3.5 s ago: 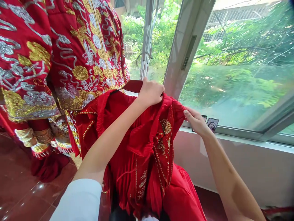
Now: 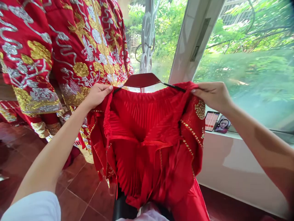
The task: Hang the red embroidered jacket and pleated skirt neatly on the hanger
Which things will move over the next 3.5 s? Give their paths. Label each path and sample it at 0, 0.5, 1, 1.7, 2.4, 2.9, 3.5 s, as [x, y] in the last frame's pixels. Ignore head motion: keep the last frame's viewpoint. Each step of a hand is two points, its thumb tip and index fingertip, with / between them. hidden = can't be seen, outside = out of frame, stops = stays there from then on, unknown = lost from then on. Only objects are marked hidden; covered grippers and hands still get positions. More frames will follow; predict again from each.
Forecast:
left hand: [113, 88]/[102, 96] [117, 88]/[116, 98] [108, 93]/[106, 101] [124, 78]/[117, 91] [137, 146]/[133, 144] [135, 158]/[136, 161] [137, 159]/[138, 158]
right hand: [188, 90]/[184, 89] [185, 78]/[179, 93] [220, 90]/[207, 93] unknown

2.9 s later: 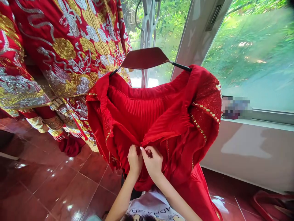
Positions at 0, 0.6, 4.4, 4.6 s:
red pleated skirt: [154, 132] [155, 132] [161, 130] [162, 130]
right hand: [142, 147]/[142, 150] [141, 148]/[143, 152] [143, 116]/[138, 121] [140, 114]/[136, 122]

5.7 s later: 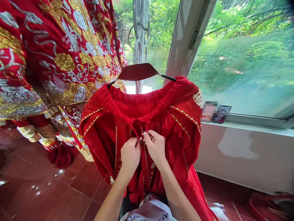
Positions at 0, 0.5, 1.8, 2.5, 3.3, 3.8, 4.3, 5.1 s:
red pleated skirt: [147, 138] [151, 136] [149, 138] [147, 138] [144, 151] [147, 151] [145, 147] [145, 153]
left hand: [139, 138]/[142, 144] [142, 153]/[147, 153] [129, 136]/[125, 133] [129, 142]/[129, 143] [139, 135]/[138, 140] [98, 107]/[97, 111] [100, 105]/[101, 104] [129, 109]/[131, 105]
right hand: [143, 133]/[143, 140] [135, 137]/[134, 140] [132, 141]/[133, 148] [132, 142]/[133, 149] [139, 137]/[137, 139] [171, 110]/[166, 110] [167, 105]/[164, 108] [149, 107]/[143, 108]

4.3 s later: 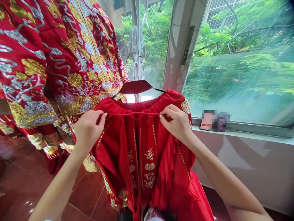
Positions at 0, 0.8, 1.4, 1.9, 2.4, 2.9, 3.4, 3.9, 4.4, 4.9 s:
red pleated skirt: [142, 153] [143, 160] [144, 164] [145, 158] [145, 155] [142, 155] stops
left hand: [103, 116]/[104, 114] [129, 119]/[130, 115] [131, 115]/[130, 116] [122, 112]/[118, 113] [115, 111]/[117, 112] [134, 115]/[134, 116] [133, 118]/[133, 119] [126, 117]/[126, 117] [128, 115]/[128, 111] [128, 115]/[123, 115]
right hand: [162, 114]/[159, 117] [146, 117]/[142, 117] [148, 113]/[144, 117] [159, 109]/[157, 107] [151, 121]/[144, 99] [137, 110]/[135, 92] [137, 113]/[132, 98] [145, 114]/[141, 95] [142, 113]/[139, 101] [144, 115]/[141, 106]

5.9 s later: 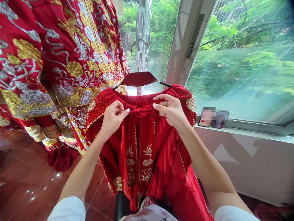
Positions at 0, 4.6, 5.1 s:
red pleated skirt: [143, 149] [152, 138] [152, 138]
right hand: [152, 104]/[154, 101] [84, 106]/[82, 100] unknown

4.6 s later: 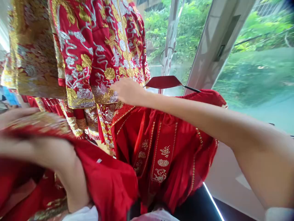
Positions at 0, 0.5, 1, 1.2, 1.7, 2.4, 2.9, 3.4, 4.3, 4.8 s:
red pleated skirt: [165, 150] [165, 150] [165, 150] [165, 150] [165, 150] [165, 150] [165, 150] [165, 150] [165, 150] [182, 135]
red jacket with gold embroidery: hidden [102, 136] [110, 120] [122, 114] [127, 122] [132, 128] [137, 135] [135, 133] [139, 135] [139, 136]

